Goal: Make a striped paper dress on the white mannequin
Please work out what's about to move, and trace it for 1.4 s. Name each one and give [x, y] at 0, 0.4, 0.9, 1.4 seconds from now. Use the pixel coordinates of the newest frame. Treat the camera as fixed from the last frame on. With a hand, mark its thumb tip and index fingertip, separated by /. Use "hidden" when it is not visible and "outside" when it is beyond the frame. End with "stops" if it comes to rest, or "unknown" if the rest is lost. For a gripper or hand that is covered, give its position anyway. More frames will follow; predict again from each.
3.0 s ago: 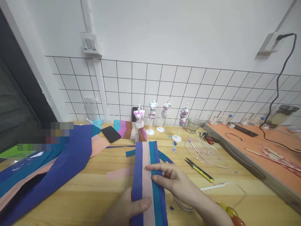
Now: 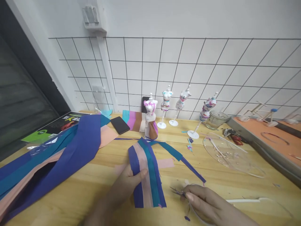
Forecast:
blue, pink and teal striped paper panel: [146, 172] [149, 175] [153, 177] [149, 177]
yellow and green thread snips: [181, 193] [192, 191] [180, 200] [187, 189]
left hand: [149, 169]/[150, 161] [150, 171]/[151, 160] [154, 173]/[155, 165] [150, 167]/[150, 160]
right hand: [185, 196]/[184, 209] [180, 204]/[177, 202] [166, 215]/[178, 224] [177, 201]/[172, 198]

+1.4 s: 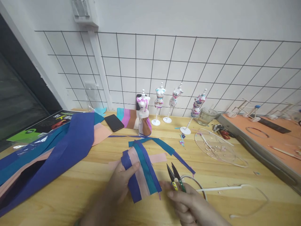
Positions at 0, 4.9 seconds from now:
blue, pink and teal striped paper panel: [141, 171] [141, 178]
left hand: [142, 161]/[142, 155] [134, 157]/[138, 153]

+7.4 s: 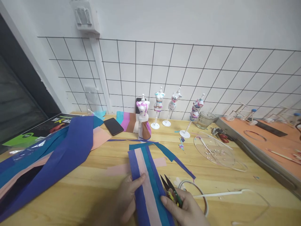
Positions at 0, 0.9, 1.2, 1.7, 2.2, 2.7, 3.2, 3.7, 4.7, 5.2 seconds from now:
blue, pink and teal striped paper panel: [148, 187] [156, 193] [154, 193] [156, 195] [158, 197] [158, 197] [162, 201] [157, 199] stops
yellow and green thread snips: [172, 191] [175, 185] [176, 184] [178, 183] [178, 179] [181, 177] [186, 173] [179, 179] [177, 180] [177, 180]
left hand: [149, 173]/[155, 170] [158, 184]/[162, 180] [157, 183]/[161, 179] [158, 187]/[162, 183] [162, 195]/[165, 189] [161, 198]/[164, 192] [162, 207]/[168, 203] [162, 189]/[167, 186] [164, 206]/[169, 186] [164, 202]/[169, 184]
right hand: [160, 196]/[163, 205] [162, 191]/[163, 179] [165, 189]/[165, 179] [166, 187]/[166, 177] [166, 187]/[166, 173] [170, 181]/[170, 173] [173, 177]/[175, 166] [167, 190]/[166, 174] [165, 198]/[174, 191] [164, 196]/[169, 186]

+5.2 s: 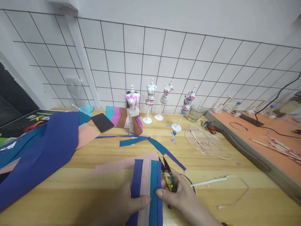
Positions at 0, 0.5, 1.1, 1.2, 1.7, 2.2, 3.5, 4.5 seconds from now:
blue, pink and teal striped paper panel: [147, 195] [150, 197] [148, 197] [146, 195] [142, 192] [138, 191] [125, 187] [127, 173]
yellow and green thread snips: [168, 175] [172, 172] [170, 172] [169, 173] [163, 182] [160, 189] [160, 192] [155, 196]
left hand: [155, 200]/[160, 179] [154, 207]/[159, 188] [154, 198]/[158, 181] [153, 192]/[155, 178] [147, 178]/[149, 172] [140, 172]/[145, 166] [118, 159]/[121, 154] [150, 202]/[151, 174]
right hand: [155, 192]/[160, 181] [159, 181]/[160, 166] [159, 177]/[159, 173] [157, 181]/[159, 176] [150, 195]/[154, 169] [150, 212]/[150, 174] [154, 221]/[147, 180] [153, 215]/[145, 175]

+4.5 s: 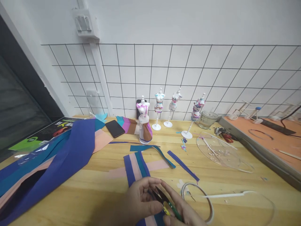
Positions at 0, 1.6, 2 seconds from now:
left hand: [162, 208]/[162, 180] [159, 188]/[162, 197] [170, 218]/[172, 218]

